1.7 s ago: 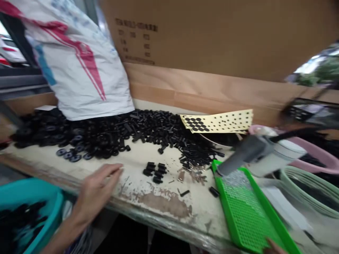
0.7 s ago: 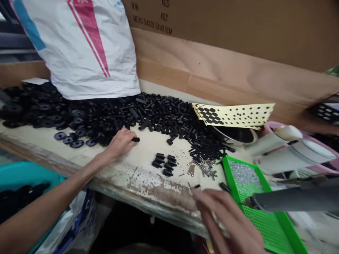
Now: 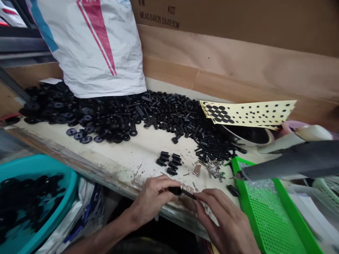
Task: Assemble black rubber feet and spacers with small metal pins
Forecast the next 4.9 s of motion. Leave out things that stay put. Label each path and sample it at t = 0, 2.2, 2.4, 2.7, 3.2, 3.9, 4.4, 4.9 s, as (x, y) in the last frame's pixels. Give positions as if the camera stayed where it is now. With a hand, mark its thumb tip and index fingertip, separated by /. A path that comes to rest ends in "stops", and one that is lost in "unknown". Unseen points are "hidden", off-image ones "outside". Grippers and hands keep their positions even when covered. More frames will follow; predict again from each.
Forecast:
black cylindrical spacer: (175, 190) (181, 193) (185, 197) (184, 199) (183, 197) (184, 193) (182, 196) (179, 194)
right hand: (199, 202)/(195, 196) (191, 204)/(196, 206) (200, 208)/(192, 204) (197, 207)/(189, 205) (195, 207)/(186, 201) (197, 200)/(192, 197) (193, 200)/(188, 203) (189, 198)/(184, 202)

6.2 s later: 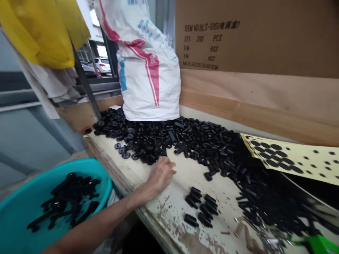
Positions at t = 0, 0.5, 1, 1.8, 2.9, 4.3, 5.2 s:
black cylindrical spacer: (191, 220) (191, 220) hidden hidden hidden (194, 229) (201, 233)
round black rubber foot: hidden (162, 176) (197, 225) (226, 252) (218, 244) outside (237, 248)
flat metal strip: hidden hidden hidden outside (224, 241) (226, 251) (220, 244)
left hand: (173, 170)/(176, 168) (165, 178)/(164, 178) (194, 214)/(205, 217) (228, 248)/(232, 243) (224, 249)/(225, 240) (199, 236)/(201, 229) (209, 246)/(203, 228)

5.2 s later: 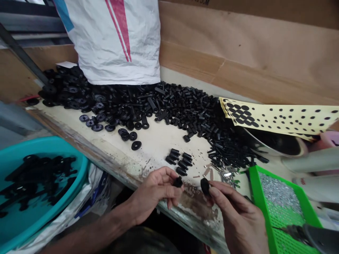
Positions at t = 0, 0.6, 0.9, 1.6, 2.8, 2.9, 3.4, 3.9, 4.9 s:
black cylindrical spacer: (177, 183) (180, 187) (179, 188) (183, 199) (201, 218) (202, 219) (198, 210) (200, 215) (213, 220)
round black rubber foot: (205, 186) (196, 183) (188, 184) (193, 190) (210, 207) (211, 207) (206, 200) (209, 204) (221, 214)
flat metal strip: (192, 188) (189, 186) hidden hidden (214, 201) (216, 201) (210, 196) (216, 200) (229, 210)
left hand: (183, 191)/(179, 179) (187, 194)/(185, 184) (186, 196)/(185, 183) (186, 195)/(189, 193) (210, 212)/(214, 224) (211, 212)/(215, 223) (204, 205)/(209, 219) (209, 212)/(214, 225) (217, 224)/(223, 226)
right hand: (210, 189)/(210, 185) (202, 184)/(201, 181) (195, 186)/(193, 184) (198, 190)/(196, 186) (217, 209)/(214, 193) (219, 211)/(216, 190) (214, 199)/(205, 189) (214, 200)/(207, 194) (226, 223)/(219, 199)

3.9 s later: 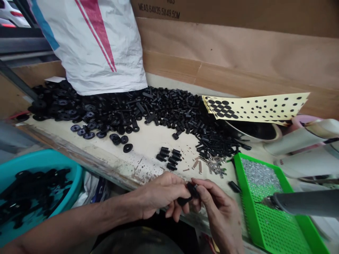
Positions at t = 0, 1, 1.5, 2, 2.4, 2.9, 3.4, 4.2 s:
black cylindrical spacer: (183, 200) (193, 201) (181, 187) (177, 182) (176, 181) (175, 180) (174, 178) (177, 184)
round black rubber foot: (192, 190) (200, 195) (189, 186) (185, 183) (184, 183) (184, 183) (182, 182) (185, 184)
flat metal strip: (196, 185) (205, 191) (195, 186) (193, 186) (191, 185) (189, 185) (187, 183) (189, 187)
left hand: (191, 195)/(196, 206) (195, 203)/(202, 205) (184, 194)/(183, 181) (178, 189)/(186, 183) (172, 186)/(182, 183) (176, 188)/(185, 181) (175, 185)/(185, 183) (183, 194)/(182, 190)
right hand: (196, 186)/(192, 182) (203, 202)/(198, 183) (190, 193)/(189, 180) (184, 187)/(185, 175) (183, 187)/(184, 177) (182, 188)/(183, 177) (182, 187)/(183, 175) (187, 189)/(182, 176)

